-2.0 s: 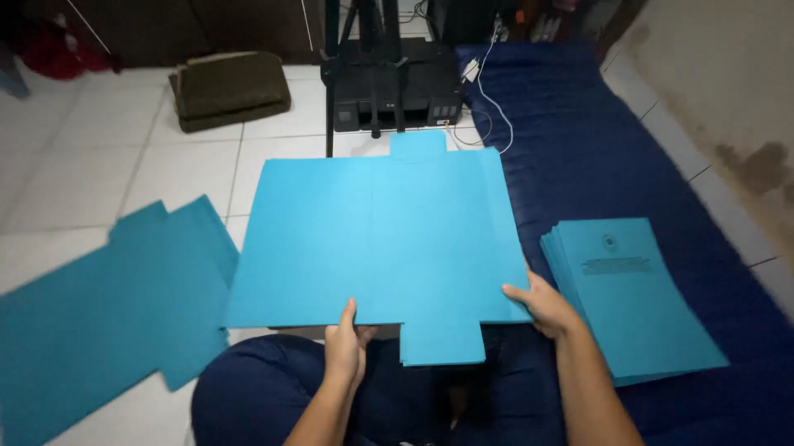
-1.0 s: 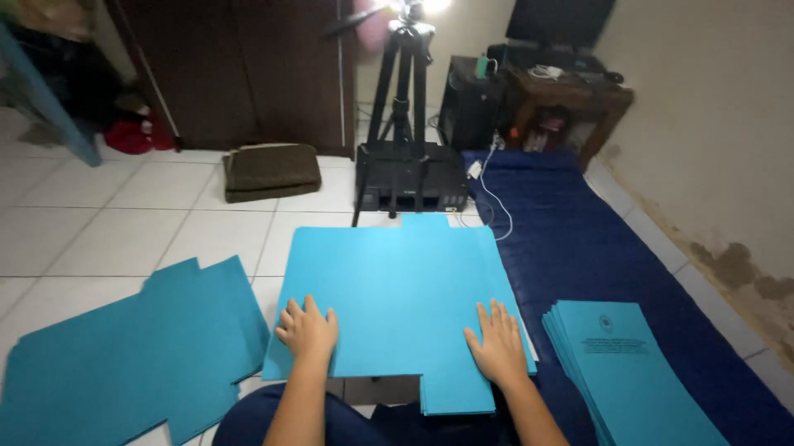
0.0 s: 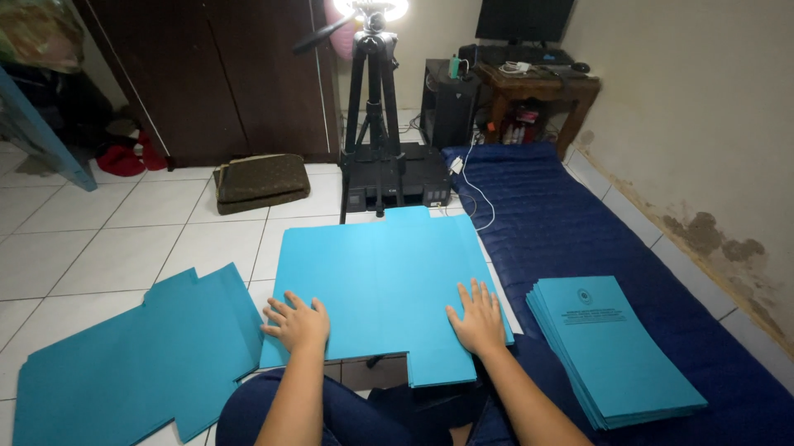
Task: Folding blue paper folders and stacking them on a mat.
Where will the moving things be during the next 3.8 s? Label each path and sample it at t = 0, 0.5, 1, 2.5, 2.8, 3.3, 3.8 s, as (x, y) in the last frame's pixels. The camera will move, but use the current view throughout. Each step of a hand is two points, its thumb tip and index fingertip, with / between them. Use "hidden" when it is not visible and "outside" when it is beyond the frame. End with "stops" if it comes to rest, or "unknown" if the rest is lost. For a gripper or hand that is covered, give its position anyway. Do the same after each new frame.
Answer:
blue paper folder: (382, 289) (382, 289) (372, 285) (373, 280) (372, 279) (356, 277) (365, 278)
left hand: (313, 301)/(287, 296) (417, 351)/(414, 319) (417, 352)/(410, 320) (419, 334)/(423, 341) (416, 336)/(419, 342) (409, 325)/(415, 309) (417, 335)/(427, 320)
right hand: (447, 307)/(460, 289) (447, 323)/(449, 305) (445, 380)/(439, 344) (472, 334)/(457, 322) (466, 339)/(447, 326) (464, 332)/(462, 327) (461, 330)/(443, 315)

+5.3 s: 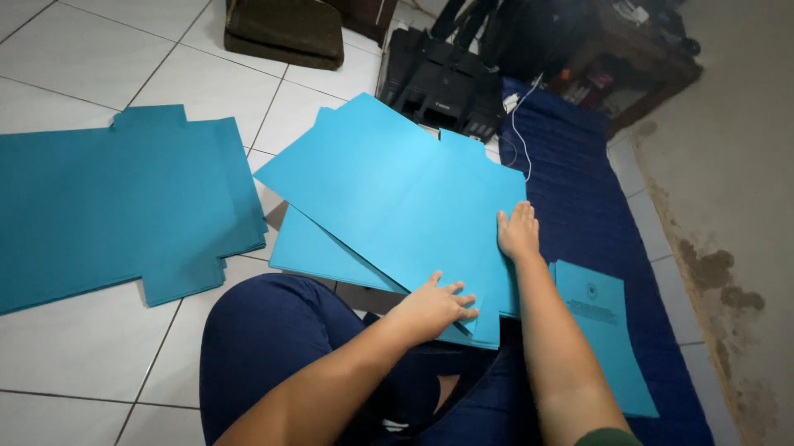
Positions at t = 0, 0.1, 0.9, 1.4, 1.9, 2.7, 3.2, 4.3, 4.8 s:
blue paper folder: (397, 208) (399, 207) (475, 255) (481, 245) (437, 249) (442, 252) (439, 257) (434, 257) (441, 257)
left hand: (441, 316)/(475, 314) (443, 315)/(478, 311) (435, 258)/(448, 259) (404, 213)/(407, 204) (378, 218)/(353, 199) (399, 234)/(388, 210) (389, 237)/(379, 209) (403, 245)/(373, 210) (407, 245)/(374, 209)
right hand: (500, 209)/(522, 204) (500, 214)/(521, 207) (555, 272)/(568, 256) (583, 247)/(588, 234) (505, 231)/(514, 217) (404, 252)/(400, 221) (387, 239)/(383, 207) (464, 209)/(488, 197) (474, 258)/(503, 250)

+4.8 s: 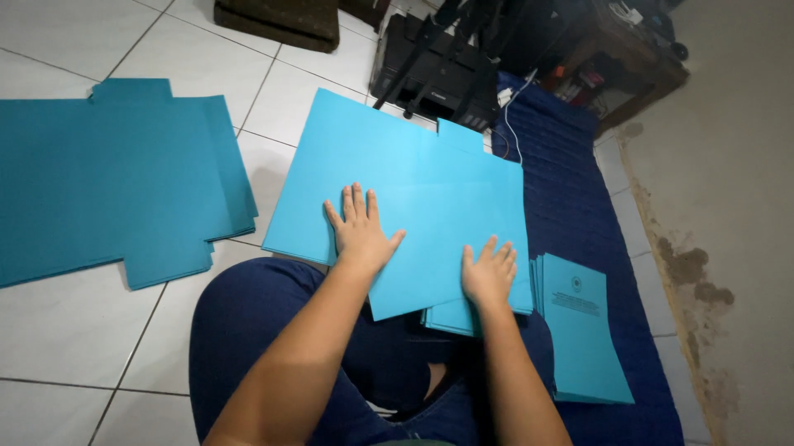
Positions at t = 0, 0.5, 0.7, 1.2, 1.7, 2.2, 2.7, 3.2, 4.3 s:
blue paper folder: (434, 245) (438, 246) (434, 246) (437, 245) (438, 258) (437, 261) (438, 267) (470, 255) (539, 210)
left hand: (402, 231)/(369, 195) (404, 230)/(372, 195) (404, 232)/(373, 195) (403, 230)/(372, 196) (399, 229)/(369, 196) (406, 235)/(376, 198) (408, 232)/(380, 192) (412, 225)/(412, 232) (465, 240)/(492, 240)
right hand: (466, 247)/(494, 241) (444, 253)/(469, 240) (484, 245)/(510, 238) (504, 249)/(524, 247) (516, 269)/(517, 273) (514, 280)/(526, 284) (517, 296)/(521, 290) (622, 265)/(586, 252) (589, 325)/(575, 298)

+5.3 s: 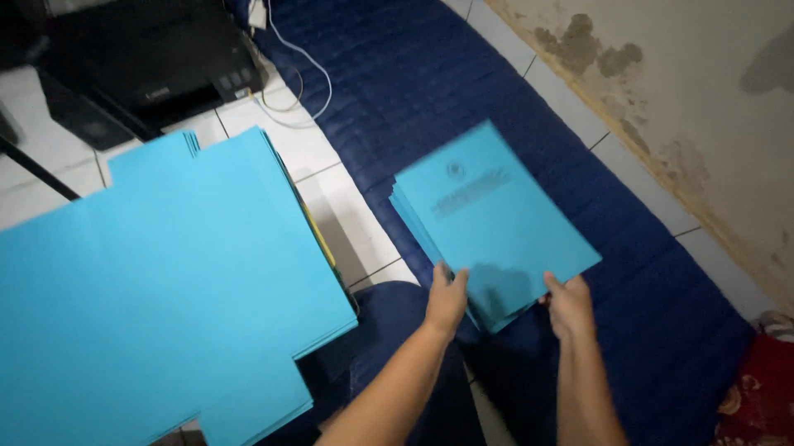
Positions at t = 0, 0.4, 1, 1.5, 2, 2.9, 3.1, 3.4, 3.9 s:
blue paper folder: (494, 221) (489, 229) (470, 240) stops
blue paper folder: (143, 301) (143, 301) (143, 301) (172, 289) (171, 273) (175, 272) (166, 279) (148, 278) (158, 281)
left hand: (466, 266)/(443, 261) (464, 269)/(440, 270) (449, 358)/(462, 342) outside/(197, 382) (184, 392)/(192, 378) (186, 393)/(191, 407) (186, 402)/(187, 397) (191, 388)/(178, 338) (186, 404)/(197, 358)
right hand: (545, 272)/(552, 263) (538, 276)/(553, 271) (480, 296)/(498, 285) (264, 432)/(228, 391) (230, 374)/(226, 344) (285, 342)/(247, 342) (264, 365)/(225, 367) (243, 399)/(239, 403) (263, 337)/(279, 289)

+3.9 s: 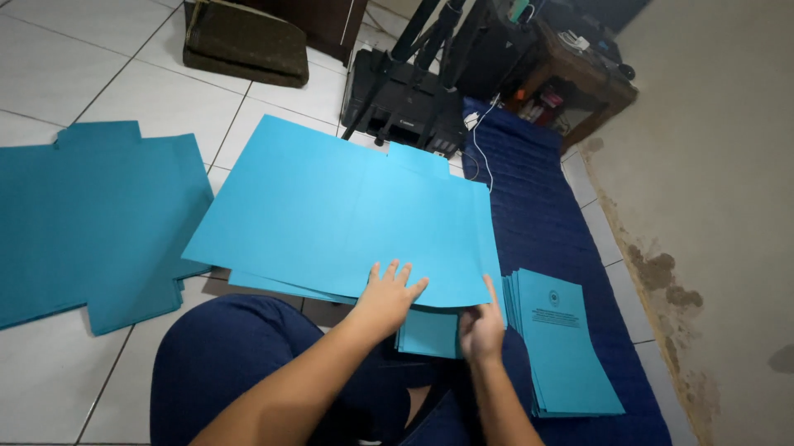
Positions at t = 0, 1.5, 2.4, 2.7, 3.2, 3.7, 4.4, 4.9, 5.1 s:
blue paper folder: (354, 221) (325, 216) (419, 245) (410, 238) (401, 246) (385, 258) (392, 258) (390, 248) (399, 242)
left hand: (400, 302)/(424, 281) (409, 311)/(432, 294) (350, 229)/(360, 215) (333, 207)/(330, 197) (378, 253)/(353, 216) (348, 234)/(330, 211) (403, 319)/(386, 255) (381, 304)/(381, 278) (386, 312)/(387, 315)
right hand: (472, 297)/(486, 278) (437, 210)/(447, 196) (502, 241)/(509, 226) (477, 219)/(483, 209) (439, 233)/(441, 214) (388, 216)/(399, 193) (408, 274)/(416, 245) (454, 246)/(471, 224) (495, 267)/(503, 242)

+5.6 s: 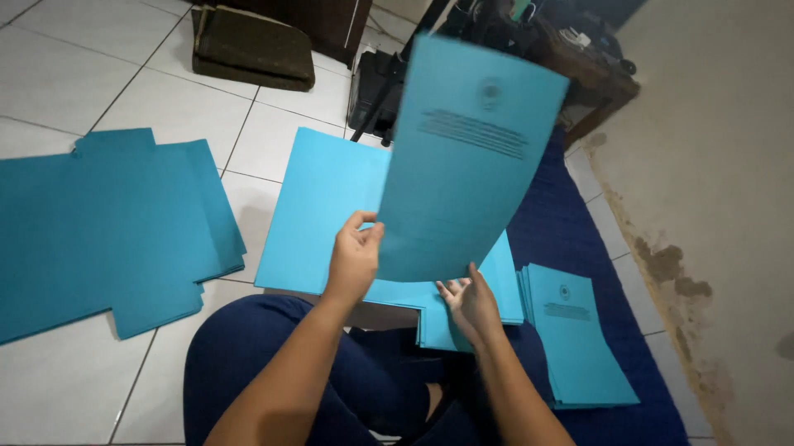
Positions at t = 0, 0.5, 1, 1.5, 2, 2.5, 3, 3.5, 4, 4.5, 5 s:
blue paper folder: (462, 161) (404, 230) (563, 273) (576, 332) (566, 336) (574, 331) stops
blue paper folder: (329, 211) (329, 211) (329, 211) (329, 211) (329, 211) (329, 211) (376, 226) (390, 220) (387, 223) (381, 215) (372, 209)
left hand: (378, 230)/(383, 226) (362, 268)/(349, 269) (541, 320)/(529, 320) (559, 363)/(550, 361) (557, 381)/(521, 362) (561, 389)/(569, 387) (416, 320)/(430, 282) (424, 322)/(433, 291) (445, 282)/(436, 246) (434, 281)/(435, 286) (441, 293)/(441, 288)
right hand: (472, 269)/(466, 271) (468, 287)/(476, 279) (613, 360)/(618, 355) (632, 394)/(631, 389) (617, 373)/(641, 371) (589, 360)/(591, 350) (452, 356)/(459, 302) (455, 330)/(450, 316) (461, 306)/(460, 283) (481, 303)/(468, 285) (481, 301)/(468, 292)

